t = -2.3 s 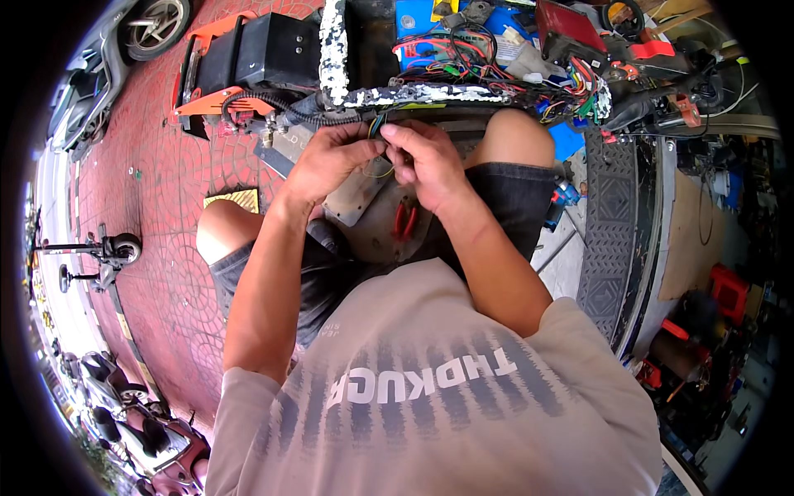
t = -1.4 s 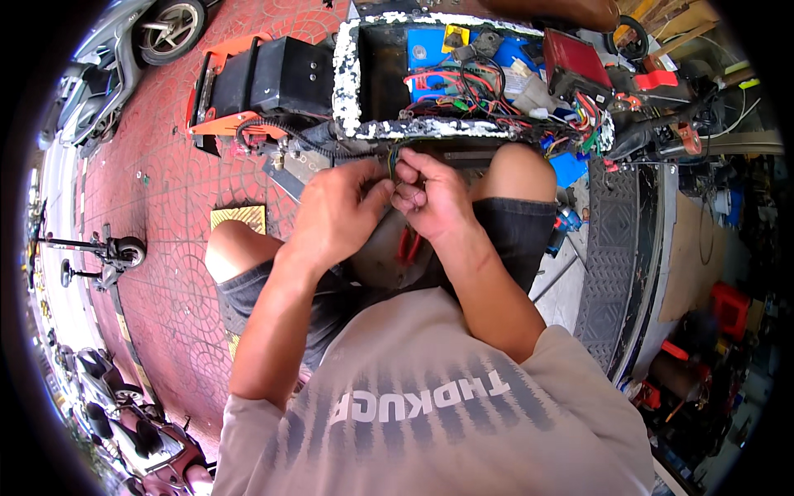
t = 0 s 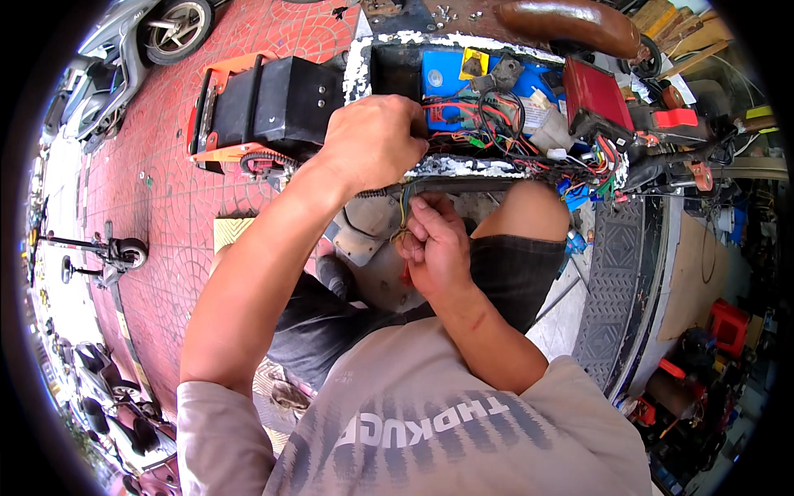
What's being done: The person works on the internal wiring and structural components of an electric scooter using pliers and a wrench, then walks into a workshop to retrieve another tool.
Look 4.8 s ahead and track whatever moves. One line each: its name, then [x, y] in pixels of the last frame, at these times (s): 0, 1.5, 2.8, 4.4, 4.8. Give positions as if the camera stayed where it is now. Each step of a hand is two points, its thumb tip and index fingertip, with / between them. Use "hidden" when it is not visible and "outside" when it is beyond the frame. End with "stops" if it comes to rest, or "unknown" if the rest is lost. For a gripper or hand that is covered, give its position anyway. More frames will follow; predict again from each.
black cable with colored wire ends: [407, 195] [401, 188] [400, 198] [333, 220] [371, 187]
left hand: [419, 144]/[413, 134] [404, 208]/[399, 220] [395, 197]/[398, 194] [347, 336]/[348, 348] [356, 199]/[360, 192]
right hand: [418, 200]/[419, 205] [435, 191]/[429, 193] [411, 190]/[400, 205] [349, 211]/[332, 227] [373, 207]/[367, 219]

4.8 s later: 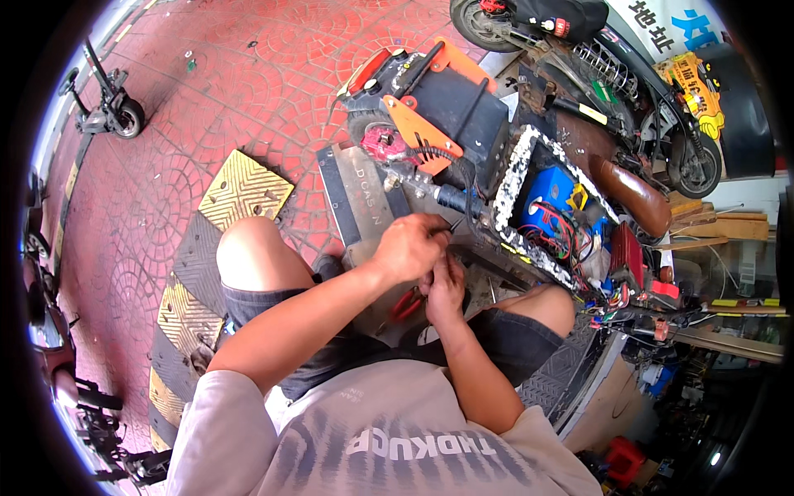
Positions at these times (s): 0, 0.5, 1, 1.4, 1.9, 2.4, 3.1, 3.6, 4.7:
black cable with colored wire ends: [452, 232] [462, 240] [456, 242] [455, 230] [460, 233] [470, 242] [480, 250] [482, 255] [483, 259]
left hand: [440, 235]/[439, 230] [449, 229]/[453, 227] [448, 226]/[451, 234] [444, 219]/[448, 234] [454, 223]/[448, 241] [462, 230]/[461, 241] [468, 233]/[461, 241] [464, 238]/[460, 243] [470, 240]/[467, 255]
right hand: [441, 247]/[427, 254] [402, 264]/[405, 249] [378, 278]/[386, 257] [371, 301]/[364, 289] [366, 270]/[364, 268] [403, 328]/[412, 309] [515, 139]/[511, 144] [527, 152]/[522, 157] [513, 132]/[497, 137]

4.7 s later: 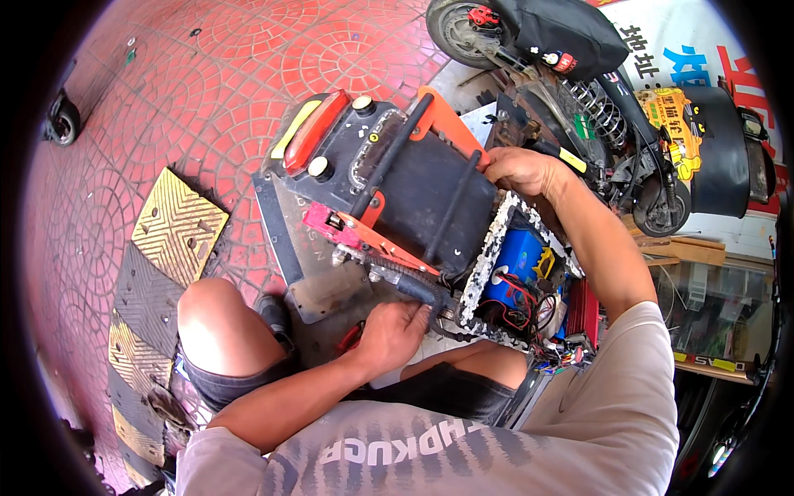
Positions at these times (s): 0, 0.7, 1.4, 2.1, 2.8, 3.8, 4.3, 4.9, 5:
left hand: [427, 310]/[422, 321] [431, 314]/[421, 323] [422, 324]/[416, 331] [432, 314]/[430, 321] [430, 322]/[425, 328] [482, 131]/[469, 103] [430, 125]/[430, 92] stops
right hand: [484, 182]/[464, 184] [443, 174]/[433, 177] [440, 151]/[451, 147] [490, 141]/[490, 138] [488, 65]/[502, 58] [478, 149]/[466, 138] [437, 152]/[443, 144] [463, 165]/[453, 161] [473, 162]/[463, 159]

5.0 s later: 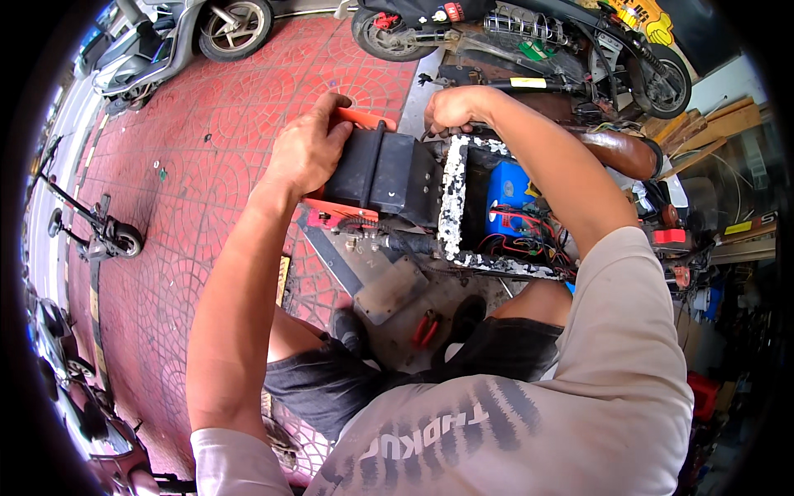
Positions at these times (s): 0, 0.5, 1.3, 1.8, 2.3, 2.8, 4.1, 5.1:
left hand: [345, 124]/[341, 105] [334, 123]/[334, 108] [335, 147]/[342, 118] [337, 155]/[341, 125] [338, 155]/[341, 123] [348, 157]/[357, 122] [337, 165]/[361, 122] [410, 192]/[422, 200]
right hand: [441, 131]/[435, 133] [439, 126]/[444, 128] [439, 161]/[443, 161] [439, 165]/[441, 166] [434, 161]/[436, 161] [479, 135]/[479, 145] [442, 176]/[445, 184] [431, 155]/[434, 161]

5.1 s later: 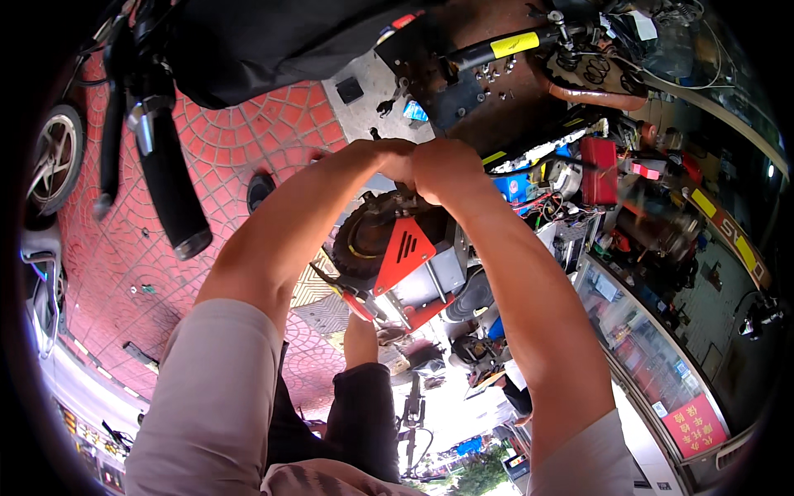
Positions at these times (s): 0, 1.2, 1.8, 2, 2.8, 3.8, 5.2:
black cable with colored wire ends: hidden [530, 117] [559, 195] [376, 177] [460, 166] [561, 98] [558, 74]
left hand: [413, 186]/[419, 174] [422, 179]/[427, 167] [349, 182]/[354, 180] [358, 179]/[363, 181] [424, 200]/[440, 197] [433, 182]/[442, 178] [432, 189]/[440, 187]
right hand: [433, 179]/[431, 171] [431, 173]/[431, 169] [456, 200]/[457, 187] [455, 214]/[463, 195] [430, 231]/[463, 202] [418, 139]/[428, 129] [437, 173]/[442, 164]

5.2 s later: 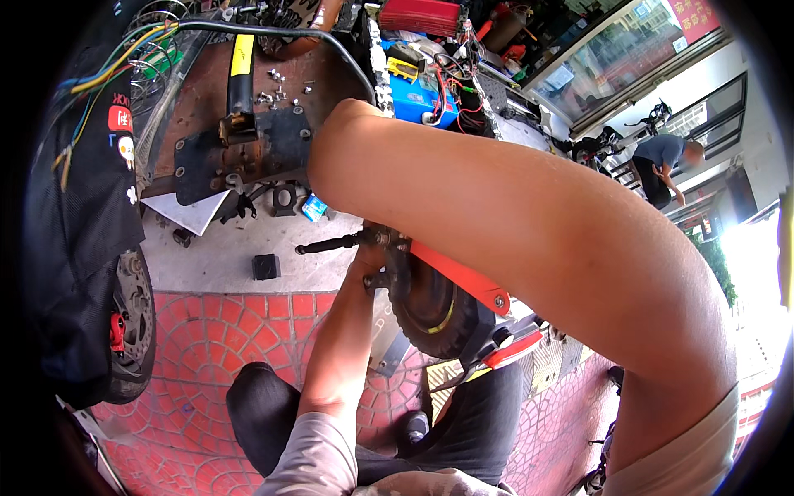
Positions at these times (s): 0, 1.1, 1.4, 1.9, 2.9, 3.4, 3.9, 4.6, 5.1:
black cable with colored wire ends: [292, 33] [280, 76] [271, 86] [437, 15] [462, 101] hidden hidden hidden hidden
left hand: [400, 216]/[402, 207] [386, 225]/[392, 218] [385, 217]/[392, 208] [373, 224]/[384, 208] [382, 246]/[386, 236] [374, 248]/[385, 241] [374, 250]/[376, 259] [386, 232]/[386, 233] [384, 225]/[384, 228]
right hand: [364, 188]/[358, 181] [373, 222]/[360, 206] [381, 196]/[371, 179] [360, 130]/[350, 114] [388, 166]/[383, 162] [355, 173]/[347, 166] [358, 193]/[352, 180] [373, 219]/[371, 205] [379, 194]/[368, 181]

